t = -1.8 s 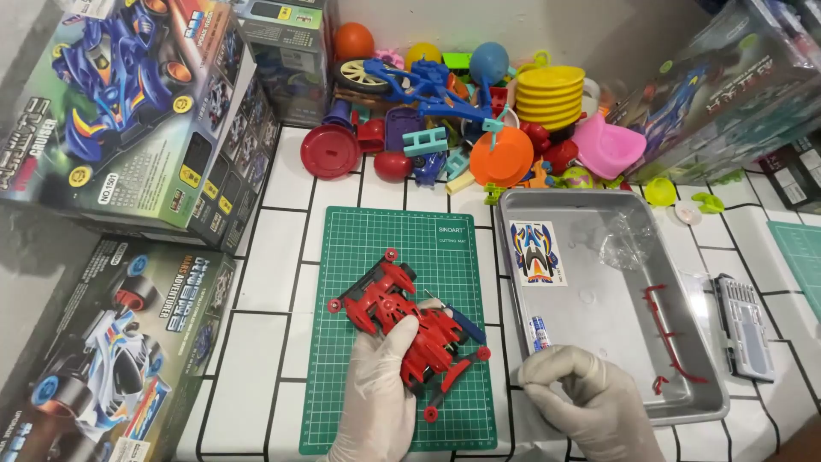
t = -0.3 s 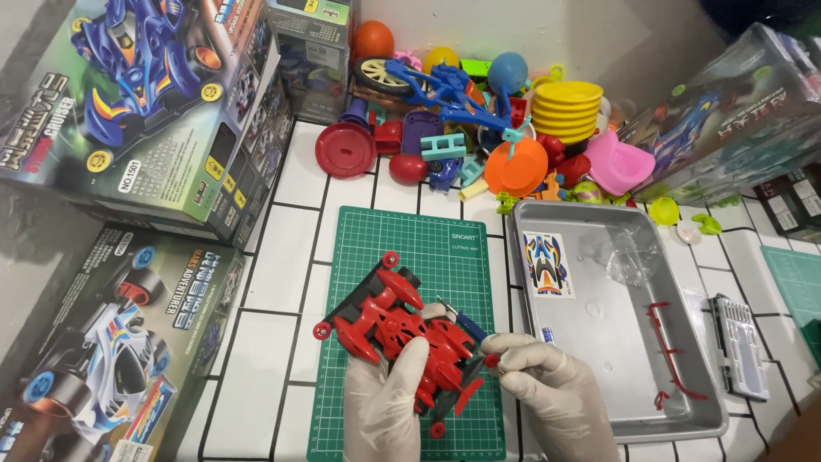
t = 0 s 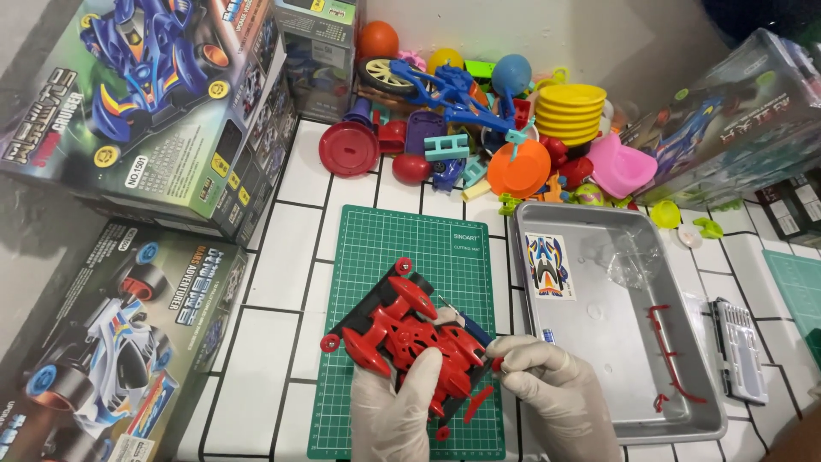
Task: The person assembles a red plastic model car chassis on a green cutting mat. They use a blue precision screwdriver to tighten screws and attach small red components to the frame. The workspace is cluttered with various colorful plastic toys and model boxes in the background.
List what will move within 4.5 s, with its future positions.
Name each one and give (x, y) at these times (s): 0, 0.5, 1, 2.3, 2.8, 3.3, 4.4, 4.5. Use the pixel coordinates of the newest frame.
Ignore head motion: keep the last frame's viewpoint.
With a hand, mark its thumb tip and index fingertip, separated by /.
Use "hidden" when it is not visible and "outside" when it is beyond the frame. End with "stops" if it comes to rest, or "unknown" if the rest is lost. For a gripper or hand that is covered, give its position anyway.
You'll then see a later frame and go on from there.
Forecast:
red model car chassis: (413, 349) (419, 361) (421, 368) (435, 410) (433, 406) (426, 407) (407, 354) (405, 352)
left hand: (437, 351)/(412, 297) (445, 368)/(426, 309) (452, 383)/(429, 317) unknown
right hand: (504, 377)/(509, 372) (507, 379)/(514, 375) (511, 382)/(517, 375) (531, 396)/(528, 374) (528, 397)/(524, 376) (526, 398)/(526, 378) (507, 385)/(503, 366) (512, 384)/(502, 364)

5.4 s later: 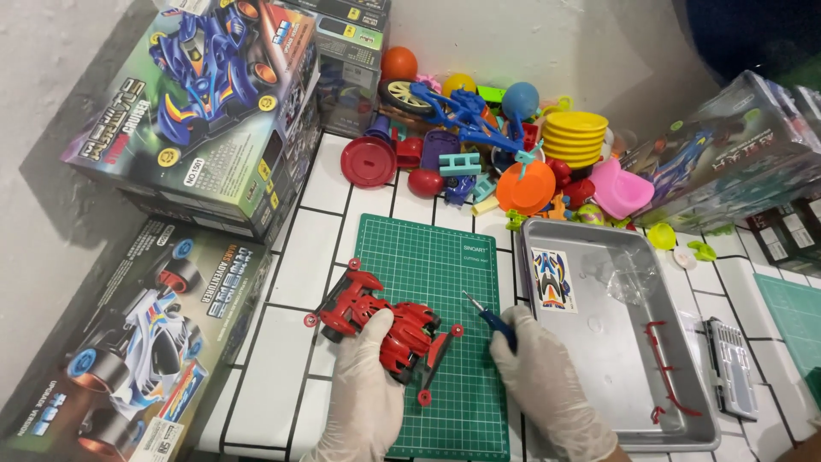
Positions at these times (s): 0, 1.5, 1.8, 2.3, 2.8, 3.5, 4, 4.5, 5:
red model car chassis: (382, 327) (467, 385) (471, 423) (474, 420) (480, 427) (484, 428) (481, 421) (474, 415) (483, 419)
blue precision screwdriver: (494, 322) (542, 310) (501, 338) (532, 317) (515, 394) (512, 391) (509, 385) (505, 373) (504, 367)
left hand: (382, 313)/(386, 301) (405, 309)/(459, 320) (455, 338)/(524, 361) (475, 396)/(466, 339) (476, 404)/(465, 337) (483, 410)/(466, 339) (482, 406)/(481, 344) (420, 354)/(485, 355) (439, 359)/(505, 376)
right hand: (497, 337)/(500, 330) (509, 365)/(491, 347) (485, 415)/(493, 382) (539, 360)/(535, 289) (546, 414)/(531, 373) (535, 405)/(532, 371) (537, 400)/(523, 363) (526, 390)/(520, 354) (537, 387)/(512, 355)

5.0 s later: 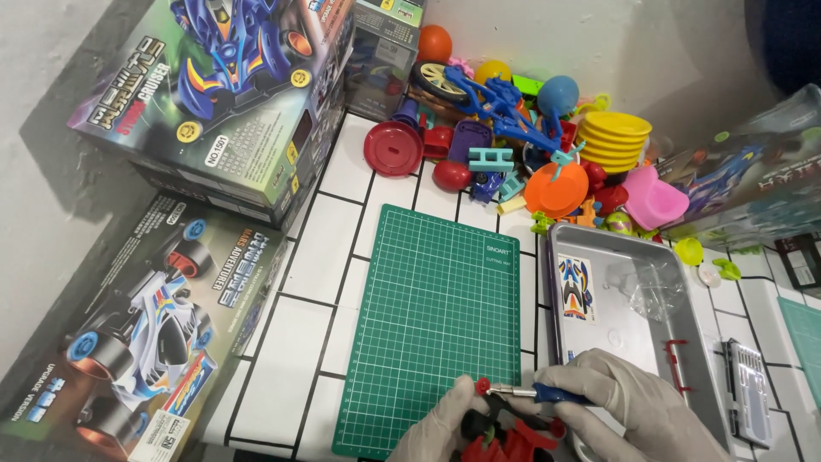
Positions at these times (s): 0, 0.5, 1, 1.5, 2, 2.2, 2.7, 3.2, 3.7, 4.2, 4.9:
red model car chassis: (509, 440) (512, 446) (506, 447) (487, 443) (489, 447) (488, 447) (484, 443) (398, 393) (392, 382) (397, 389) (425, 409)
blue precision screwdriver: (543, 393) (545, 394) (556, 395) (589, 422) (587, 419) (587, 418) (586, 412) (485, 340) (481, 335) (488, 332) (498, 327)
left hand: (466, 372)/(533, 395) (471, 377)/(532, 400) (467, 374)/(533, 393) (479, 417)/(508, 389) (481, 412)/(523, 402) (479, 412)/(521, 409) (476, 411)/(517, 393) (381, 330)/(431, 326) (380, 320)/(418, 311) (385, 326)/(433, 322) (414, 363)/(454, 350)
right hand: (568, 411)/(544, 374) (570, 412)/(542, 375) (583, 411)/(552, 375) (605, 437)/(582, 396) (599, 436)/(574, 398) (602, 437)/(577, 396) (602, 433)/(579, 390) (488, 352)/(483, 331) (478, 347)/(480, 320) (465, 327)/(462, 318) (477, 345)/(471, 338)

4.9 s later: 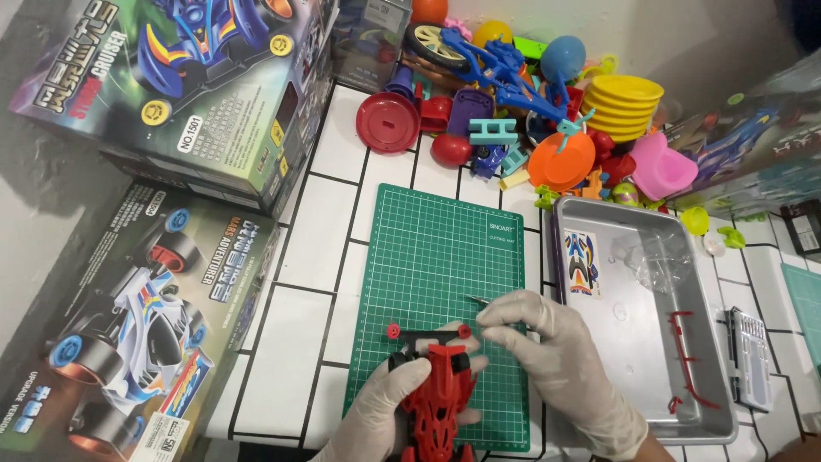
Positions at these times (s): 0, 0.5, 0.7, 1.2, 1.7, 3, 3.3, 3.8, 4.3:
red model car chassis: (436, 400) (464, 415) (468, 418) (466, 421) (466, 423) (491, 437) (499, 442) (503, 451) (495, 448)
left hand: (424, 355)/(464, 337) (460, 401)/(472, 355) (470, 408)/(481, 357) (473, 421)/(484, 354) (473, 430)/(483, 354) (505, 460)/(504, 365) outside/(514, 369) outside/(518, 373) outside/(513, 366)
right hand: (488, 332)/(481, 325) (502, 364)/(497, 354) (505, 366)/(499, 361) (503, 370)/(496, 357) (508, 367)/(501, 355) (524, 388)/(527, 378) (539, 396)/(535, 379) (547, 394)/(541, 377) (554, 404)/(537, 378)

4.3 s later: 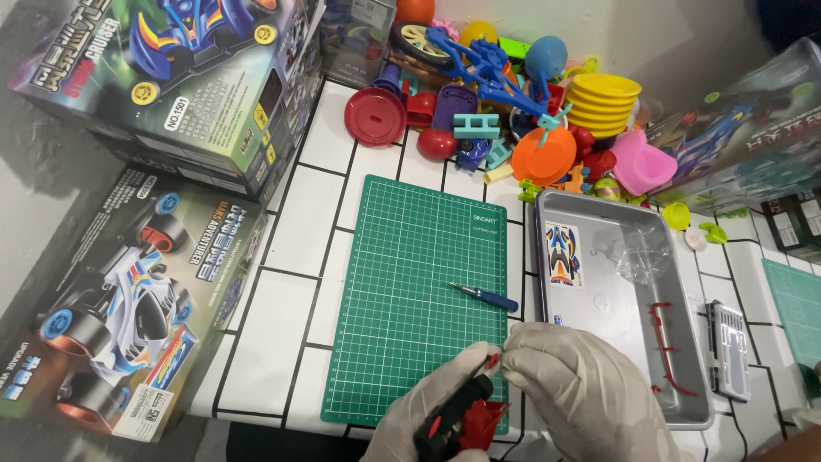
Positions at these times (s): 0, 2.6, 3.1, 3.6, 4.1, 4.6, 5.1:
red model car chassis: (463, 421) (472, 431) (471, 430) (466, 426) (458, 409) (423, 362) (414, 370)
right hand: (521, 381)/(507, 357) (515, 382)/(509, 372) (514, 380)/(512, 374) (510, 371)/(502, 370) (518, 350)/(496, 333) (487, 320)/(475, 306) (463, 337)/(460, 316)

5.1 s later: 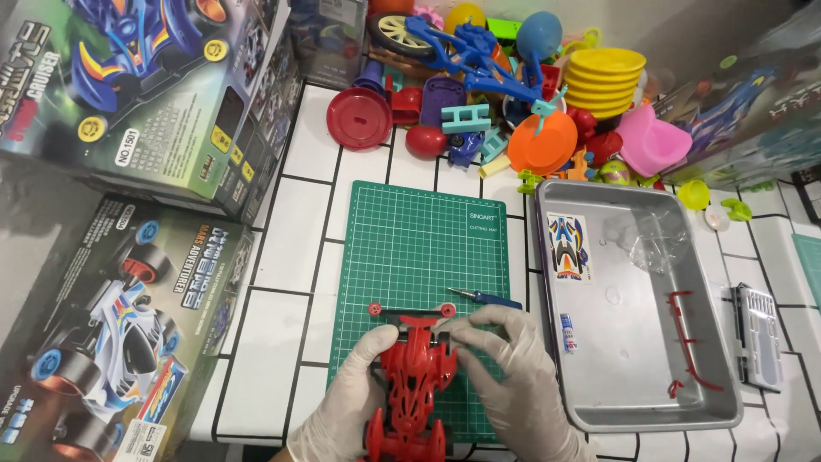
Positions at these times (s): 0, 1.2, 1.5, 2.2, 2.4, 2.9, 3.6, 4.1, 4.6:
red model car chassis: (412, 384) (404, 366) (405, 375) (426, 409) (427, 412) (427, 412) (427, 413) (414, 389) (413, 389)
left hand: (387, 329)/(433, 341) (383, 304)/(422, 284) (394, 315)/(436, 305) (428, 381)/(453, 344) (430, 386)/(456, 346) (428, 387)/(454, 347) (431, 389)/(459, 348) (410, 346)/(435, 320) (399, 338)/(429, 319)
right hand: (458, 349)/(454, 328) (497, 332)/(488, 320) (482, 379)/(476, 361) (479, 362)/(473, 364) (471, 357)/(465, 362) (468, 356)/(462, 363) (467, 356)/(461, 362) (493, 337)/(497, 343) (492, 325)/(501, 286)

